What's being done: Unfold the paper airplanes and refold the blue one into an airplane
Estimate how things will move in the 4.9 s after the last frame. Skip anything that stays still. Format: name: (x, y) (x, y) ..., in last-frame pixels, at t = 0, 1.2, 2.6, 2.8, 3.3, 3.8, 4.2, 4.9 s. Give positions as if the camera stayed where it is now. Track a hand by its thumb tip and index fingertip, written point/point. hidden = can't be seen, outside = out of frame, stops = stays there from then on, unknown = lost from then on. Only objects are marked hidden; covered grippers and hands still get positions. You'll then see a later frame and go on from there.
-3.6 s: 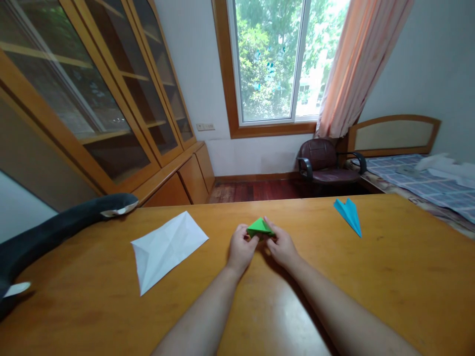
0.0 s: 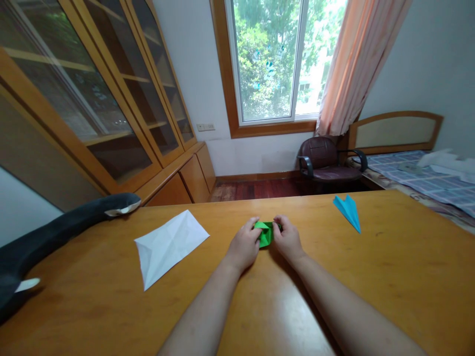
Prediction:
green origami paper: (263, 233) (262, 228) (256, 228) (256, 230) (255, 231) (255, 227) (257, 218) (261, 228)
left hand: (256, 239)/(265, 231) (251, 232)/(249, 213) (249, 228)/(246, 226) (249, 230)/(247, 229) (247, 230)/(246, 230) (243, 230)/(241, 228) (242, 226)/(241, 225) (240, 230)/(245, 228)
right hand: (275, 224)/(271, 221) (276, 226)/(273, 215) (275, 231)/(266, 226) (275, 233)/(265, 228) (275, 235)/(268, 234) (267, 232)/(270, 238) (279, 228)/(274, 226) (289, 217)/(288, 218)

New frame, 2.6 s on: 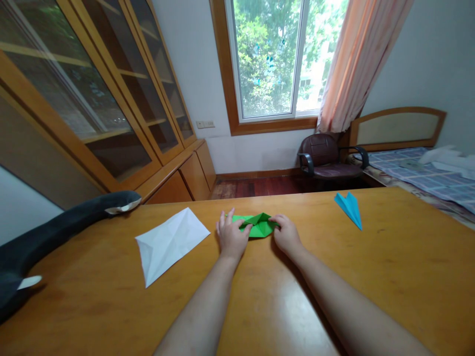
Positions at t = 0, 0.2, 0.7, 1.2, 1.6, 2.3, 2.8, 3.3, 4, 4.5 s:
green origami paper: (257, 225) (257, 227) (255, 228) (256, 224) (258, 215) (262, 226) (259, 219) (258, 227) (264, 220) (270, 230)
left hand: (250, 225)/(247, 223) (249, 227)/(247, 226) (248, 228)/(246, 227) (244, 227)/(242, 226) (243, 223)/(242, 222) (241, 227)/(246, 226) (244, 227)/(247, 225) (243, 224)/(247, 222) (247, 230)/(254, 226) (251, 238)/(261, 236)
right hand: (276, 228)/(267, 224) (276, 230)/(266, 225) (276, 232)/(269, 231) (268, 229)/(271, 235) (280, 226)/(275, 223) (290, 214)/(289, 216) (265, 233)/(257, 232) (264, 234)/(264, 239) (275, 214)/(285, 204) (281, 210)/(288, 211)

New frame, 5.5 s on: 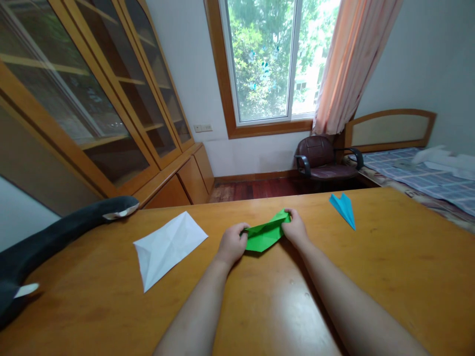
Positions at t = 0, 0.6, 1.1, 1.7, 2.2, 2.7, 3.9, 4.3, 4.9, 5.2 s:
green origami paper: (265, 233) (259, 237) (260, 236) (255, 243) (260, 246) (259, 238) (256, 239) (250, 239) (173, 211) (168, 239)
left hand: (245, 233)/(252, 231) (237, 239)/(233, 231) (248, 242)/(256, 236) (238, 233)/(233, 233) (263, 246)/(263, 231) (265, 243)/(255, 226) (241, 232)/(233, 226) (226, 222)/(225, 221) (154, 238)/(158, 233) (155, 272)/(162, 266)
right hand: (284, 225)/(283, 211) (281, 227)/(275, 218) (272, 237)/(266, 236) (259, 248)/(262, 239) (264, 242)/(261, 238) (284, 228)/(279, 228) (273, 230)/(276, 223) (282, 222)/(281, 216) (283, 223)/(281, 220) (283, 223)/(280, 221)

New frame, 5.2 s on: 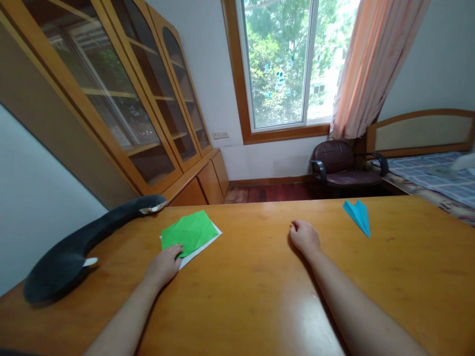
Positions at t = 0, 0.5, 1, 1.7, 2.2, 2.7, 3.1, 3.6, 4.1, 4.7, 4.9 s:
blue paper airplane: (358, 216) (358, 216) (358, 216) (272, 221) (255, 221) (255, 220) (258, 218) (263, 223) (263, 222) (260, 224) (259, 223)
left hand: (179, 260)/(184, 255) (203, 247)/(204, 239) (251, 238)/(253, 235) (258, 241)/(262, 240) (269, 234)/(267, 233) (262, 231)/(260, 226) (265, 234)/(260, 220) (260, 227)/(265, 235) (265, 233)/(263, 230) (256, 228)/(252, 233) (255, 228)/(251, 228)
right hand: (293, 226)/(291, 224) (294, 227)/(291, 225) (324, 222)/(324, 214) (286, 232)/(281, 223) (264, 238)/(267, 222) (264, 234)/(265, 229) (261, 232)/(263, 230) (263, 233)/(263, 228) (263, 228)/(266, 228) (267, 228)/(270, 232) (269, 230)/(270, 228)

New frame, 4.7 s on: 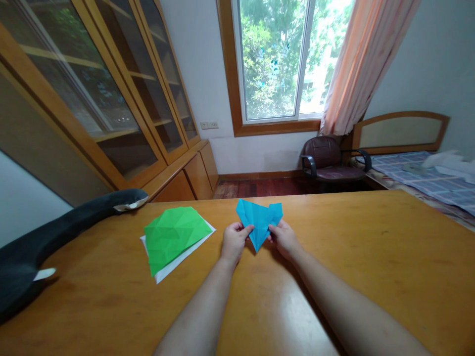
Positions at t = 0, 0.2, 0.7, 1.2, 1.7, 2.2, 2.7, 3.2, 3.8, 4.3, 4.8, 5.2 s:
blue paper airplane: (259, 221) (258, 220) (259, 220) (260, 216) (258, 218) (257, 217) (261, 230) (262, 234) (262, 232) (261, 228) stops
left hand: (254, 225)/(249, 230) (253, 225)/(248, 225) (250, 223)/(243, 227) (247, 222)/(242, 223) (242, 218)/(239, 222) (240, 217)/(236, 218) (242, 233)/(235, 217) (263, 249)/(262, 242) (263, 251)/(259, 240) (257, 238)/(257, 243) (255, 242)/(259, 245) (259, 243)/(259, 245)
right hand: (266, 225)/(269, 229) (268, 227)/(269, 225) (268, 223)/(276, 229) (273, 221)/(278, 223) (272, 228)/(277, 224) (274, 223)/(279, 223) (283, 232)/(278, 224) (272, 239)/(267, 240) (274, 236)/(270, 238) (274, 238)/(270, 238) (264, 240)/(262, 241) (269, 239)/(268, 241)

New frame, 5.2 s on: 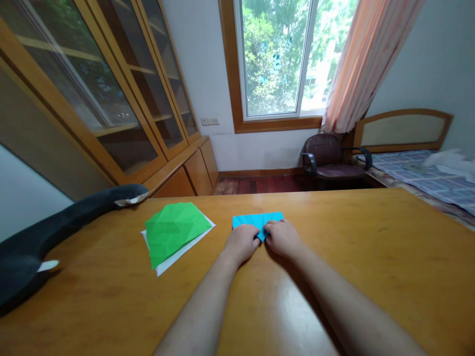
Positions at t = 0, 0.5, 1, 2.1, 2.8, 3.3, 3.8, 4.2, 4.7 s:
blue paper airplane: (260, 223) (261, 234) (261, 234) (257, 224) (258, 234) (262, 237) (261, 239) stops
left hand: (258, 239)/(258, 241) (259, 241)/(253, 231) (251, 246)/(251, 243) (243, 238)/(245, 240) (237, 247)/(243, 249) (263, 255)/(258, 240) (256, 240)/(244, 254) (252, 236)/(248, 250) (254, 254)/(258, 256)
right hand: (268, 235)/(267, 237) (271, 234)/(274, 231) (279, 240)/(277, 242) (276, 234)/(273, 236) (289, 253)/(270, 248) (273, 250)/(267, 238) unknown

